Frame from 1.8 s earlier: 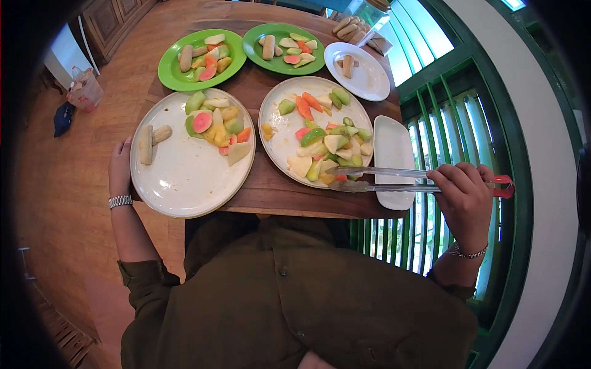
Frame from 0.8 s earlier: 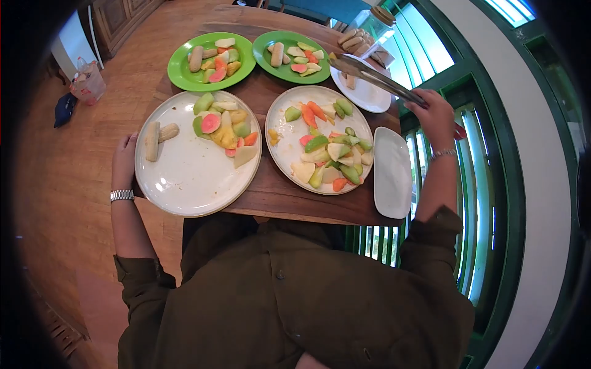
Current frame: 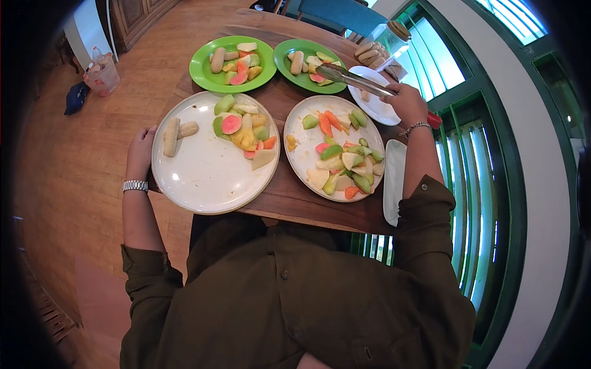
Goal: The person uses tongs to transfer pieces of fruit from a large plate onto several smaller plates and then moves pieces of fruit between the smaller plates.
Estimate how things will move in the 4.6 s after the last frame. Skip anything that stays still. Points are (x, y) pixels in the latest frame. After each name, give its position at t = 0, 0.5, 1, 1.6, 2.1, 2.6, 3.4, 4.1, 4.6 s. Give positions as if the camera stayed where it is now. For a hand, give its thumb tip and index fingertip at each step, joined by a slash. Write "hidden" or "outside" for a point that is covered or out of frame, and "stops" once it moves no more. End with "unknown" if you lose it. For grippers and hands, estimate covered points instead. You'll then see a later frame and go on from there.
metal tongs with red handle: (377, 89) (374, 80) (391, 73) (369, 55) (356, 42) (373, 42) (433, 175) (421, 177) (415, 175)
right hand: (382, 96)/(387, 88) (381, 83)/(380, 75) (400, 76)/(395, 73) (377, 50)/(376, 52) (357, 42)/(356, 44) (376, 41)/(373, 42) (454, 186)/(454, 171) (430, 190)/(434, 170) (430, 184)/(429, 174)

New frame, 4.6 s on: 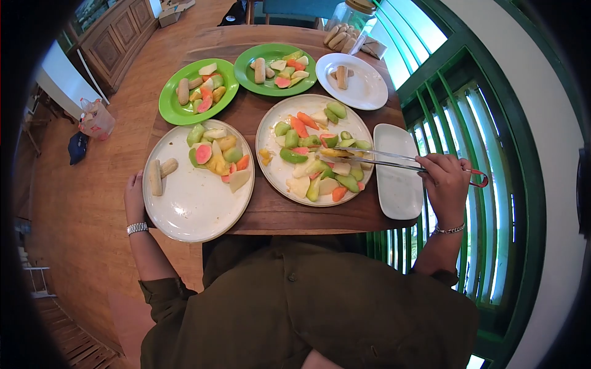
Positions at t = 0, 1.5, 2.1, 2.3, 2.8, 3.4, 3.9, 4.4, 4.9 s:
metal tongs with red handle: (404, 162) (339, 46) (403, 115) (397, 169) (363, 224) (372, 245) (375, 222) (398, 172) (401, 160)
yellow pineapple wedge: (329, 152) (275, 57) stops
left hand: (139, 168)/(145, 172) (142, 166)/(148, 170) (140, 168)/(146, 170) (137, 169)/(143, 168) (136, 231)/(132, 220) (141, 262)/(143, 254) (129, 223)/(132, 215) (139, 173)/(151, 178) (139, 169)/(150, 179)
right hand: (423, 169)/(420, 158) (341, 35)/(344, 37) (417, 158)/(419, 144) (406, 197)/(388, 184) (363, 229)/(345, 236) (359, 245)/(360, 264) (357, 239)/(362, 251) (417, 198)/(400, 199) (415, 178)/(428, 160)

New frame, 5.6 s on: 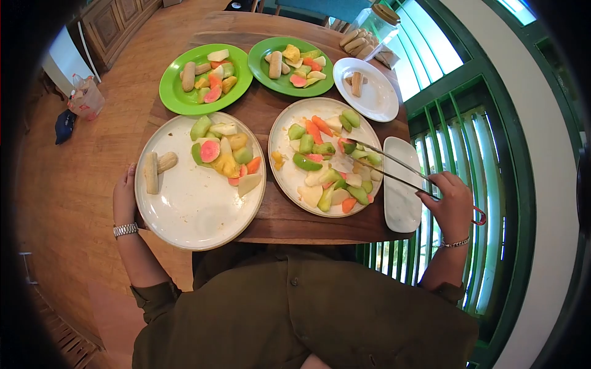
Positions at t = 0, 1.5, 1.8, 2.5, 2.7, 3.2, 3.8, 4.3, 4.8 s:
metal tongs with red handle: (409, 176) (424, 146) (418, 145) (421, 147) (416, 143) (404, 135) (377, 70) (361, 80) (357, 77)
oblong green fruit slice: (351, 117) (351, 117) (350, 116) (352, 119) (339, 111) (341, 109) (333, 42) (320, 60) (317, 58)
right hand: (423, 192)/(432, 180) (432, 159)/(442, 145) (425, 153)/(433, 146) (430, 154)/(437, 147) (425, 149)/(432, 145) (409, 142)/(418, 134) (388, 86)/(395, 93) (368, 89)/(375, 98) (361, 87)/(371, 95)

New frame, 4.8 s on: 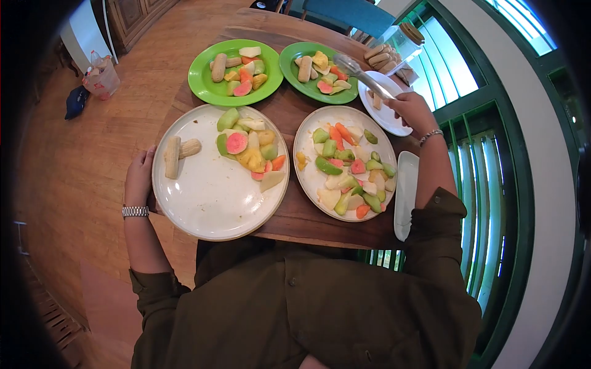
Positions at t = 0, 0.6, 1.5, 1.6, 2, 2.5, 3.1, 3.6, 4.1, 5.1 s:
metal tongs with red handle: (381, 91) (386, 101) (396, 98) (404, 98) (436, 145) (416, 133) (432, 190) (410, 201) (395, 184) (408, 176)
oblong green fruit slice: (344, 67) (348, 76) (352, 78) stops
square green fruit chunk: (330, 148) (330, 148) (330, 148) (330, 148) (330, 148) (330, 148) (330, 148) (330, 148) (330, 148) (344, 146)
right hand: (385, 101)/(392, 110) (391, 108)/(400, 120) (402, 111)/(409, 121) (409, 113)/(416, 123) (442, 165)/(450, 157) (419, 143)/(425, 139) (434, 211)/(444, 200) (410, 215)/(424, 198) (399, 197)/(406, 181) (414, 185)/(419, 174)

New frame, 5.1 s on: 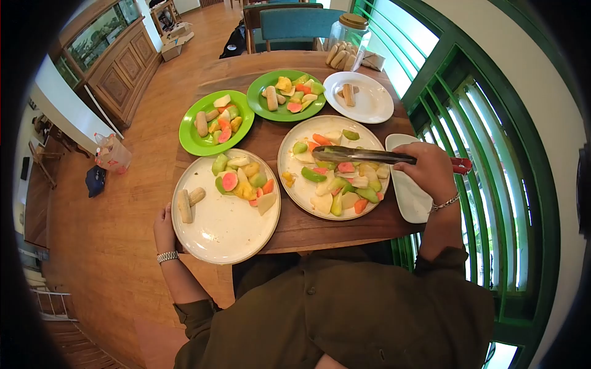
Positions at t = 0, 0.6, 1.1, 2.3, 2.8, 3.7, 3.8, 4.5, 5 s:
metal tongs with red handle: (388, 158) (423, 118) (420, 118) (437, 174) (433, 167) (420, 95) (418, 97) (432, 97) (420, 153)
square green fruit chunk: (319, 153) (383, 99) (381, 97) (374, 101) stops
round yellow fruit chunk: (367, 169) (367, 169) (367, 169) (371, 170) (375, 163) (378, 92) stops
right hand: (396, 164)/(398, 152) (422, 120)/(426, 117) (418, 122)/(423, 115) (449, 180)/(449, 167) (443, 169)/(437, 159) (424, 88)/(423, 89) (422, 91)/(422, 92) (434, 96)/(434, 94) (426, 161)/(424, 145)

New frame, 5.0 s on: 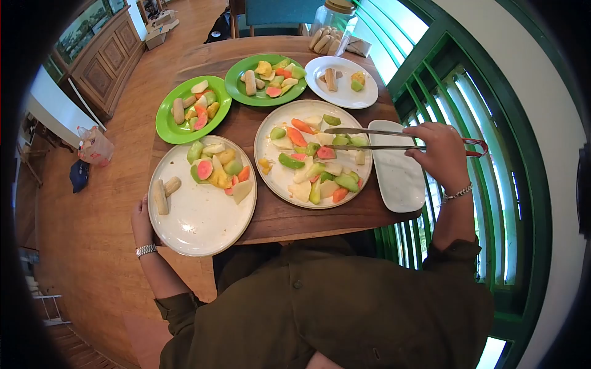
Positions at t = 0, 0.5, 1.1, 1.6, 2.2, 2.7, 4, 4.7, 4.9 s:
metal tongs with red handle: (404, 140) (404, 133) (413, 100) (409, 90) (407, 88) (414, 166) (420, 83) (408, 82) (410, 76)
pale white fruit slice: (325, 138) (329, 126) (354, 88) (348, 88) (353, 94) (353, 93) (353, 93) hidden hidden
light green fruit wedge: (333, 169) (333, 169) (333, 169) (333, 169) (333, 169) (333, 169) (365, 76) (351, 97) (355, 94)
right hand: (411, 149)/(409, 131) (409, 138)/(409, 126) (418, 99)/(414, 95) (413, 88)/(411, 85) (411, 84)/(408, 84) (428, 172)/(423, 153) (428, 77)/(424, 77) (412, 81)/(407, 80) (409, 78)/(407, 78)

